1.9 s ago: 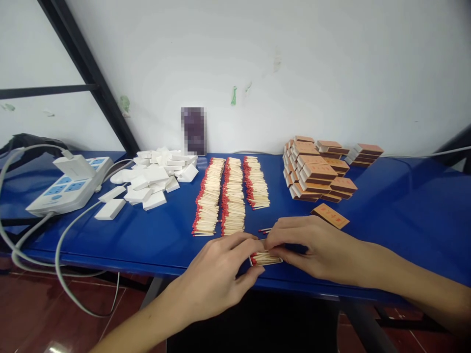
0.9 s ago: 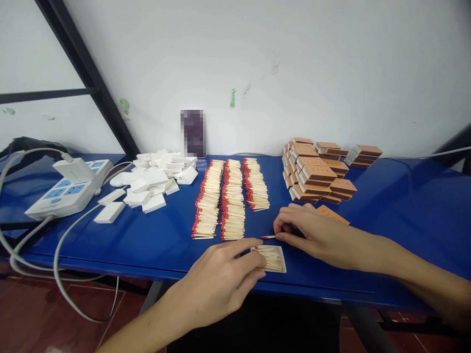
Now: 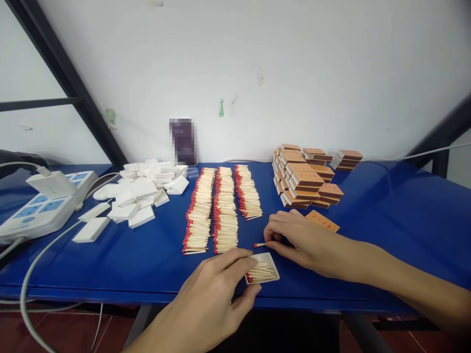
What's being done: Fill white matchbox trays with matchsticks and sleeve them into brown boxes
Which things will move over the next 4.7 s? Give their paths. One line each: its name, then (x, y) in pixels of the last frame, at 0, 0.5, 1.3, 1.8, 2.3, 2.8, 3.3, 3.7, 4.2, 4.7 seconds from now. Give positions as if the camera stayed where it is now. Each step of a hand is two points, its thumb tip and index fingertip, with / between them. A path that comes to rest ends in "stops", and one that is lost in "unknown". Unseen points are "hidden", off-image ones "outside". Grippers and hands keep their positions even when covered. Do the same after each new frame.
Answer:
white matchbox tray: (261, 269) (262, 271) (261, 268) (266, 281) stops
few red-tipped matchsticks: (263, 244) (263, 266) hidden hidden hidden hidden hidden hidden hidden hidden
left hand: (254, 283)/(264, 264) (257, 285)/(264, 268) (257, 284)/(267, 265) (260, 298)/(269, 286) (262, 301)/(273, 281) (262, 298)/(274, 281) (261, 298)/(272, 282) stops
right hand: (267, 243)/(274, 251) (271, 265)/(277, 273) (272, 285)/(264, 265) (267, 236)/(272, 241) (261, 218)/(258, 220) (260, 219)/(260, 222) (259, 222)/(253, 223) (263, 226)/(265, 230) (265, 223)/(266, 223) (262, 225)/(261, 230)

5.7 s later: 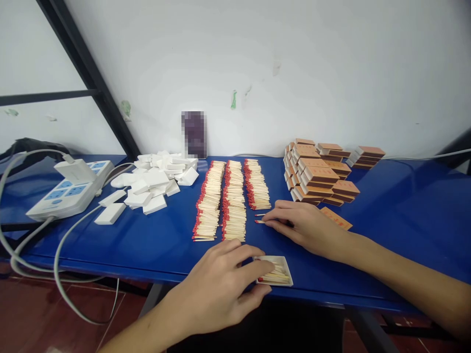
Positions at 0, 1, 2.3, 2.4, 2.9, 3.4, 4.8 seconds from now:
right hand: (269, 221)/(263, 224) (270, 214)/(264, 216) (270, 212)/(271, 219) (270, 212)/(273, 220) (271, 212)/(264, 210) (271, 213)/(261, 210) (269, 212)/(266, 215)

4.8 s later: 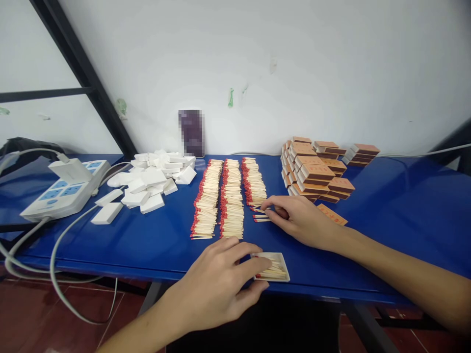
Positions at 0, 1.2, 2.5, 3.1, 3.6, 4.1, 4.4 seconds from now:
left hand: (264, 280)/(271, 269) (264, 281)/(271, 270) (265, 281)/(272, 270) (265, 282)/(271, 270) (264, 281)/(271, 270) (264, 282)/(271, 271) (262, 280)/(275, 249)
right hand: (266, 209)/(263, 213) (265, 209)/(269, 216) (265, 207)/(255, 206) (263, 206)/(254, 208) (265, 205)/(265, 217) (261, 219)/(262, 218) (261, 219)/(259, 223)

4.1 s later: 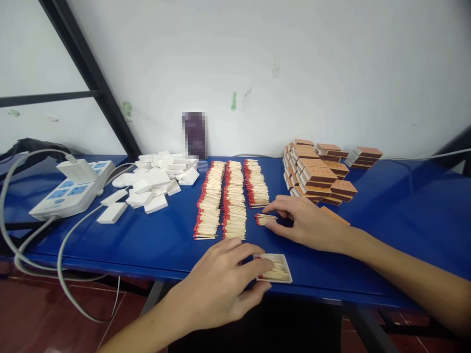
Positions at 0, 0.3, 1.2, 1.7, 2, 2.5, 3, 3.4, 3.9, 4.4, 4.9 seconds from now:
white matchbox tray: (273, 269) (271, 266) (267, 260) (262, 254) (263, 256) (264, 256) stops
small bunch of matchsticks: (266, 220) (267, 221) (269, 225) (269, 244) (265, 256) (264, 253) (263, 256) (264, 258) hidden hidden hidden
left hand: (267, 283)/(274, 272) (264, 280)/(278, 250) (263, 273)/(272, 251) (257, 268)/(256, 247) (259, 269)/(261, 247) (258, 270)/(262, 246) (260, 268)/(263, 259) (260, 270)/(267, 262) (261, 269)/(264, 265) (262, 271)/(277, 264) (262, 271)/(263, 265)
right hand: (264, 220)/(264, 219) (264, 220)/(261, 224) (272, 222)/(265, 227) (274, 243)/(267, 249) (266, 257)/(261, 262) (265, 252)/(261, 254) (265, 258)/(265, 263) (271, 256)/(270, 264) (280, 251)/(275, 255) (281, 257)/(274, 261) (274, 252)/(274, 257)

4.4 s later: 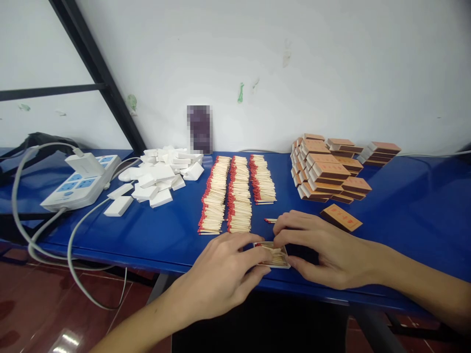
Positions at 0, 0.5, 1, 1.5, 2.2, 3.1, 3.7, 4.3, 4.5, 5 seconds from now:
loose red-tipped matchsticks: (272, 221) (272, 221) (272, 221) (272, 221) (275, 221) (277, 227) (271, 249) hidden hidden hidden
left hand: (267, 268)/(283, 261) (267, 268)/(268, 262) (265, 266)/(274, 264) (265, 268)/(278, 263) (269, 271)/(272, 249) (268, 270)/(273, 246) (266, 266)/(272, 249) stops
right hand: (288, 254)/(279, 258) (280, 249)/(280, 254) (281, 243)/(280, 253) (276, 249)/(285, 257) (284, 220)/(279, 221) (285, 226)/(288, 232) (282, 259)/(289, 268) (275, 206)/(267, 208) stops

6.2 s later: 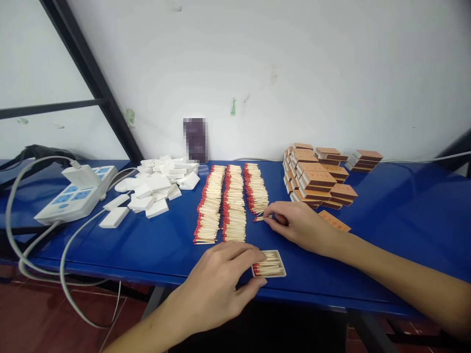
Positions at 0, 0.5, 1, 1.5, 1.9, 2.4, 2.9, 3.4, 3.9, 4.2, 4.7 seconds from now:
small bunch of matchsticks: (261, 219) (262, 218) (263, 218) (263, 218) (263, 218) (263, 219) (263, 219) (264, 220) (268, 229) (273, 233) (273, 230)
right hand: (268, 218)/(266, 222) (270, 218)/(272, 225) (269, 219)/(266, 219) (270, 215)/(260, 216) (271, 215)/(266, 220) (272, 215)/(268, 222) (271, 216)/(267, 222) (270, 219)/(269, 221) (268, 226)/(273, 232) (275, 229)/(281, 236) (278, 227)/(280, 233)

